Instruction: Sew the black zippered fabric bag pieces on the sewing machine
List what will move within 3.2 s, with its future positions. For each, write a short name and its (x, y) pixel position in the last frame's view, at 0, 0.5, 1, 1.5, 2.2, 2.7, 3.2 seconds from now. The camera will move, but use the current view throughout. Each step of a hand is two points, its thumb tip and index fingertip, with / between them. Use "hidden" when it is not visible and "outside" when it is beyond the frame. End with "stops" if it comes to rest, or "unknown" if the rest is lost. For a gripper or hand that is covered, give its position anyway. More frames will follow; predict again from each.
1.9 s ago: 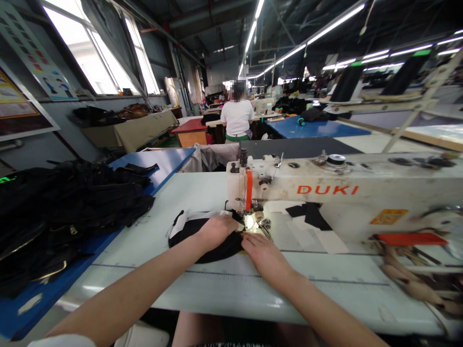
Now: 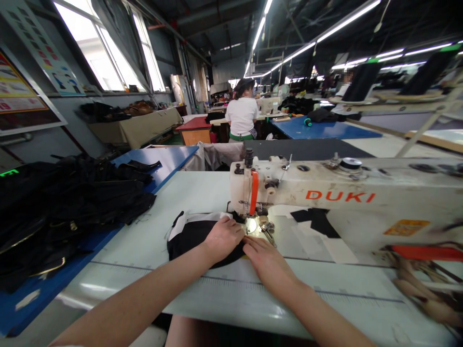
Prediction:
right hand: (250, 253)/(241, 250) (250, 252)/(241, 248) (250, 252)/(241, 249) (250, 258)/(241, 255) (254, 242)/(248, 243) (252, 244)/(248, 243) (252, 238)/(248, 238)

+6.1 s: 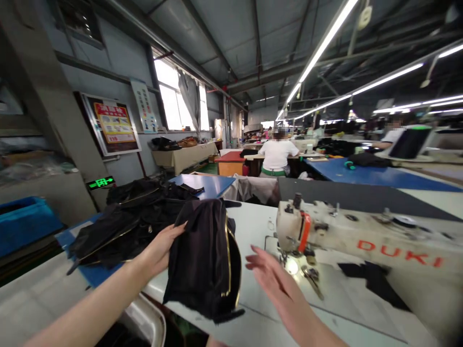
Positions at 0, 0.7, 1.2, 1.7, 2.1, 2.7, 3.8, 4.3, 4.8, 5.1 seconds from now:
black zippered fabric bag piece: (203, 258) (223, 286) (180, 337) outside outside (230, 289) (208, 325) (227, 240) (244, 257) (243, 257)
left hand: (193, 228)/(196, 226) outside/(216, 285) outside outside/(199, 298) (214, 324)/(219, 298) (214, 329)/(230, 314) (234, 291)/(245, 279) (237, 257)/(246, 254) (268, 272)/(270, 273) (267, 273)/(268, 275)
right hand: (259, 270)/(252, 252) (235, 301)/(236, 280) (208, 291)/(212, 270) (215, 292)/(214, 281) (234, 289)/(229, 281) (246, 301)/(232, 275) (233, 300)/(233, 297) (240, 264)/(241, 242) (272, 270)/(271, 272) (275, 270)/(272, 259)

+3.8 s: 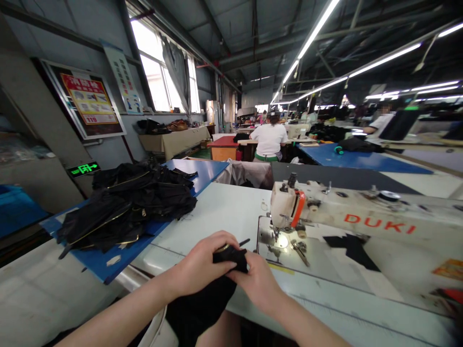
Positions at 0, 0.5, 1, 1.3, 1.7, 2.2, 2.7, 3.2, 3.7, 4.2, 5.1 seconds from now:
black zippered fabric bag piece: (206, 294) (223, 219) (239, 235) (238, 235) (235, 236) (236, 232) (244, 229) (244, 228) stops
small white fabric strip: hidden hidden hidden hidden hidden hidden hidden (340, 254) (335, 251) (342, 258) (301, 249)
left hand: (230, 264)/(241, 253) (233, 235)/(242, 231) (261, 247)/(263, 248) (260, 247)/(261, 250) (263, 253)/(265, 253) (261, 249)/(262, 250) (262, 241)/(269, 241) (264, 246)/(270, 245) (267, 243)/(269, 244) (266, 243)/(269, 244) (262, 240)/(269, 240)
right hand: (229, 272)/(230, 269) (235, 241)/(236, 222) (265, 245)/(264, 247) (268, 245)/(265, 235) (257, 231)/(250, 239) (298, 252)/(288, 250) (276, 240)/(274, 244) (269, 239)/(270, 244) (330, 263)/(324, 260) (356, 272)/(350, 275) (303, 262)/(298, 263)

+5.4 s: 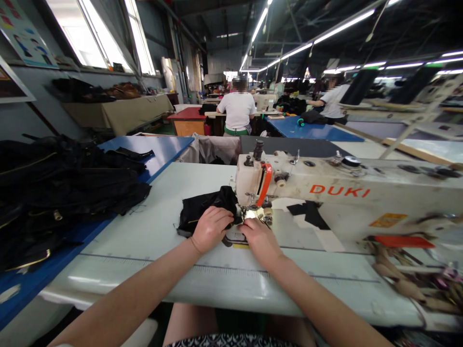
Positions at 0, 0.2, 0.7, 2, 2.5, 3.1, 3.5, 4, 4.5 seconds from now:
left hand: (230, 223)/(235, 221) (233, 226)/(236, 225) (240, 231)/(240, 231) (239, 235)/(242, 234) (239, 237)/(242, 234) (241, 236)/(240, 235) (241, 236)/(240, 235) (241, 235)/(239, 236) (242, 226)/(239, 228)
right hand: (246, 231)/(240, 232) (256, 235)/(243, 232) (257, 242)/(244, 239) (257, 238)/(246, 238) (257, 238)/(247, 237) (256, 238)/(247, 239) (254, 239)/(245, 238) (253, 237)/(247, 239) (254, 228)/(247, 227)

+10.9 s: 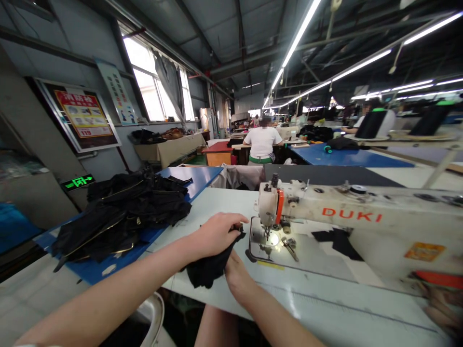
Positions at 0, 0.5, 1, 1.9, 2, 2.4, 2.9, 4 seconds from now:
black zippered fabric bag piece: (212, 260) (226, 257) stops
left hand: (237, 236)/(250, 227) (259, 249)/(265, 245) (260, 249)/(264, 246) (258, 251)/(260, 249) (257, 249)/(258, 247) (257, 247)/(258, 243) (258, 243)/(259, 240) (256, 242)/(256, 239)
right hand: (223, 250)/(213, 244) (261, 255)/(259, 260) (261, 253)/(264, 260) (262, 255)/(267, 263) (262, 254)/(266, 262) (262, 251)/(266, 256) (319, 241)/(315, 241) (322, 249)/(316, 247)

